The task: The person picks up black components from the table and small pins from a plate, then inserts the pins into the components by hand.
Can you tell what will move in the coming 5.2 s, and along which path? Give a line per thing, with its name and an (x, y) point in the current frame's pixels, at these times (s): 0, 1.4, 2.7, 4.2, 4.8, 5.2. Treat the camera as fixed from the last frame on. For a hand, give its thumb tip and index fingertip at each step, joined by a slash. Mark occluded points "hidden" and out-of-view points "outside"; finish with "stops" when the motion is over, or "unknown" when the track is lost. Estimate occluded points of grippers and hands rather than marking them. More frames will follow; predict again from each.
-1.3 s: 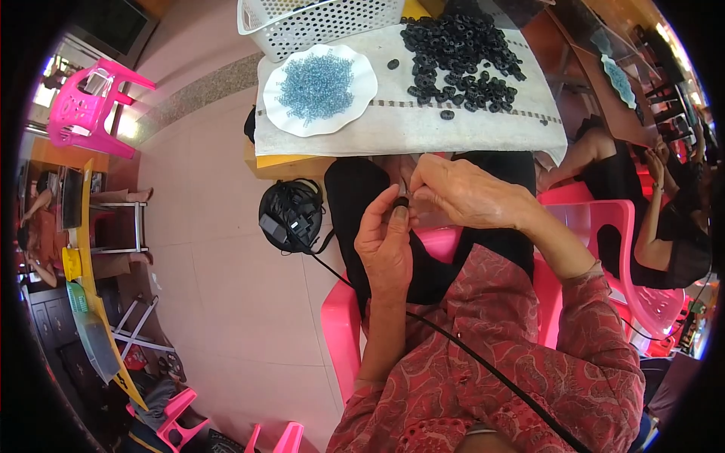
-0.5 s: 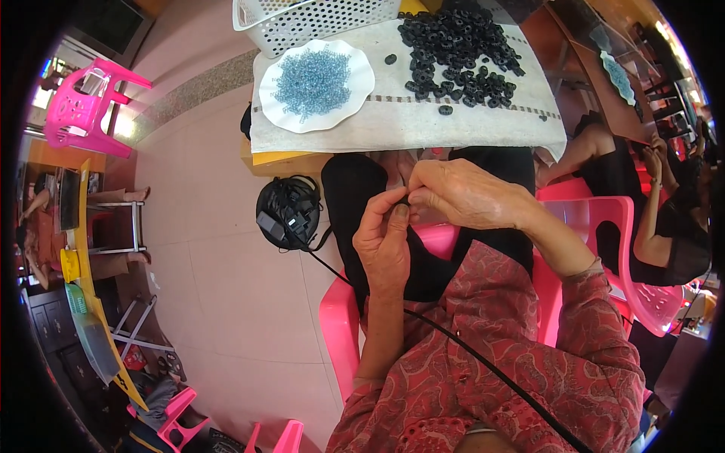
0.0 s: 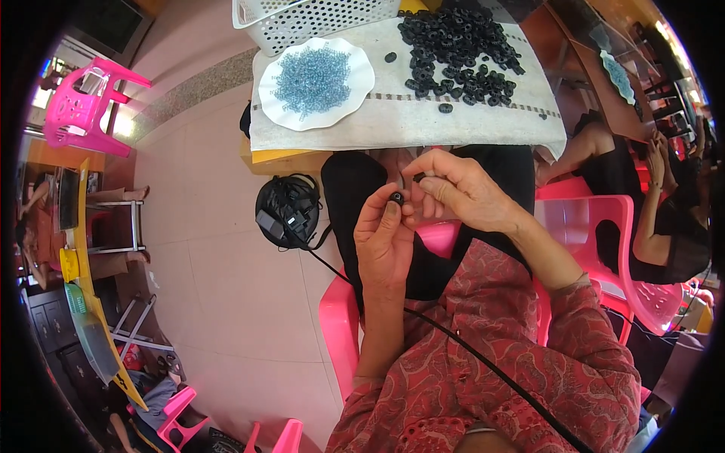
black oval plastic component: (397, 198) (420, 199) (422, 210) stops
small black plastic insert: (419, 178) (433, 196) (433, 210) (434, 211) hidden hidden
left hand: (390, 207)/(391, 186) (412, 210)/(412, 186) (414, 217)/(417, 196) (420, 216)/(423, 202) stops
right hand: (427, 184)/(410, 177) (443, 198)/(435, 190) (441, 214)/(441, 208) stops

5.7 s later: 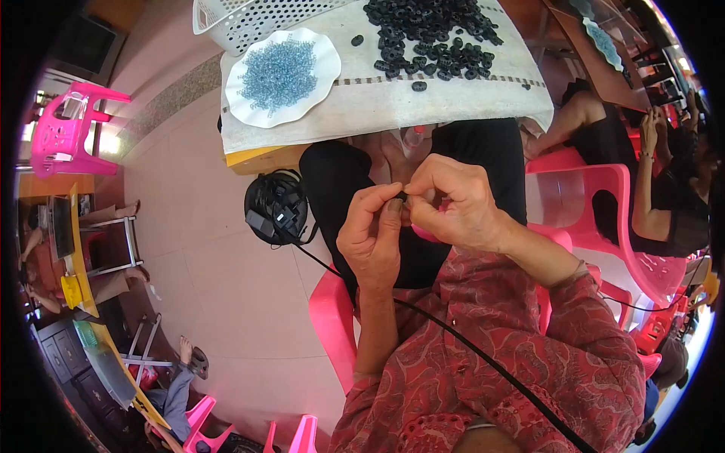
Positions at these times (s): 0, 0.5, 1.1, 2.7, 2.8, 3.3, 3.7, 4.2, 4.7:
left hand: (395, 202)/(397, 188) (398, 203)/(396, 189) (396, 203)/(395, 191) (377, 202)/(380, 183) (377, 202)/(380, 183) (381, 202)/(380, 185) (385, 202)/(383, 186) stops
right hand: (417, 198)/(421, 190) (419, 198)/(415, 197) (417, 200)/(423, 193) (410, 201)/(405, 193) (409, 201)/(405, 194) (410, 204)/(411, 195) stops

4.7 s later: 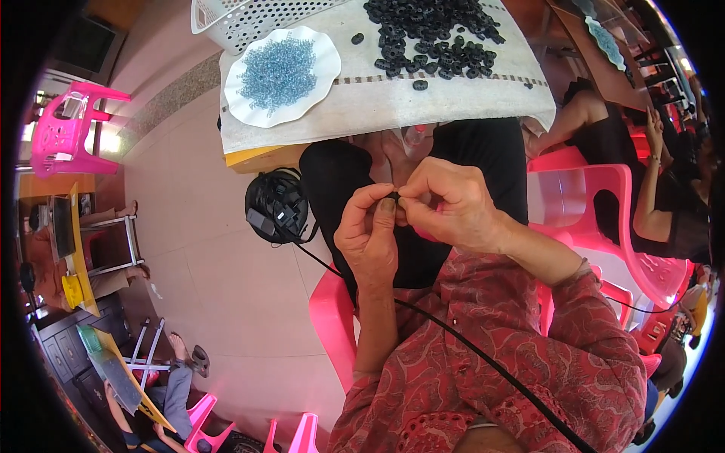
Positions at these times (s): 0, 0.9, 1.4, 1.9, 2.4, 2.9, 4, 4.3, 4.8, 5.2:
right hand: (408, 203)/(414, 196) (407, 200)/(411, 196) (405, 202)/(407, 200) (416, 220)/(417, 203) (410, 219)/(414, 208) (405, 211)/(411, 207) (409, 207)/(411, 201) (404, 200)/(402, 198) (418, 200)/(407, 191) (423, 200)/(415, 192)

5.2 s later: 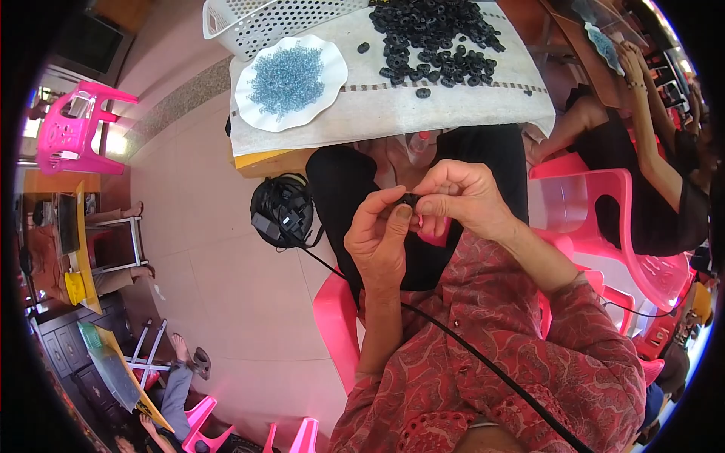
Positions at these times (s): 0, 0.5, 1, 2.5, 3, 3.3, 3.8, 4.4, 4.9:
left hand: (403, 208)/(396, 188) (378, 203)/(391, 191) (374, 201)/(389, 194) (388, 201)/(394, 190) (383, 198)/(393, 187) (384, 200)/(392, 185) (391, 201)/(393, 185) stops

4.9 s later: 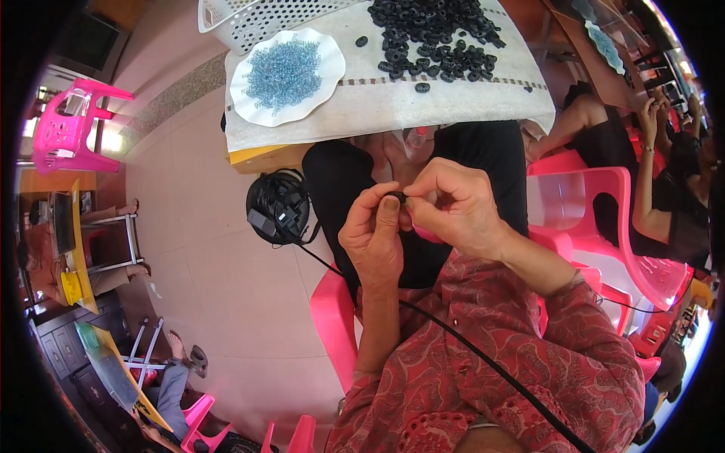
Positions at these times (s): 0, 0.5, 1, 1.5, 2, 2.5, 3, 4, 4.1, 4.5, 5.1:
left hand: (390, 199)/(392, 184) (392, 197)/(391, 185) (384, 196)/(383, 183) (382, 197)/(381, 181) (383, 197)/(385, 181) (388, 198)/(386, 182) (376, 195)/(382, 179) (397, 203)/(399, 184) (396, 201)/(398, 183) (393, 199)/(395, 182) (400, 205)/(403, 188)
right hand: (414, 203)/(419, 194) (411, 201)/(418, 192) (404, 201)/(411, 192) (402, 200)/(405, 191) (407, 200)/(410, 191) (409, 200)/(410, 193) (410, 198)/(404, 195) (424, 209)/(419, 201) (423, 209)/(418, 201) (418, 208)/(419, 203) (420, 216)/(428, 204)

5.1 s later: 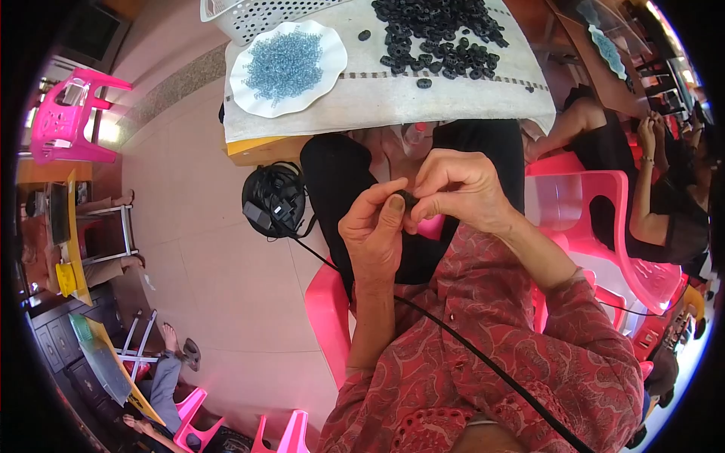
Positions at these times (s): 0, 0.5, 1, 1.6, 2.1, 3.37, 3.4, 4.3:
black oval plastic component: (404, 198) (412, 188) (428, 201) (461, 213) (474, 211) (467, 216) (466, 216) (460, 214)
left hand: (398, 199)/(402, 183) (404, 190)/(406, 174) (414, 200)/(421, 183) (452, 207)/(462, 207) (470, 207)/(472, 203) (462, 215)/(464, 207) (461, 215)/(463, 207) (456, 214)/(457, 204)
right hand: (418, 212)/(427, 200) (427, 200)/(435, 192) (447, 210)/(454, 200) (490, 228)/(489, 228) (497, 225)/(490, 227) (483, 224)/(473, 225) (482, 224)/(473, 225) (469, 221)/(462, 219)

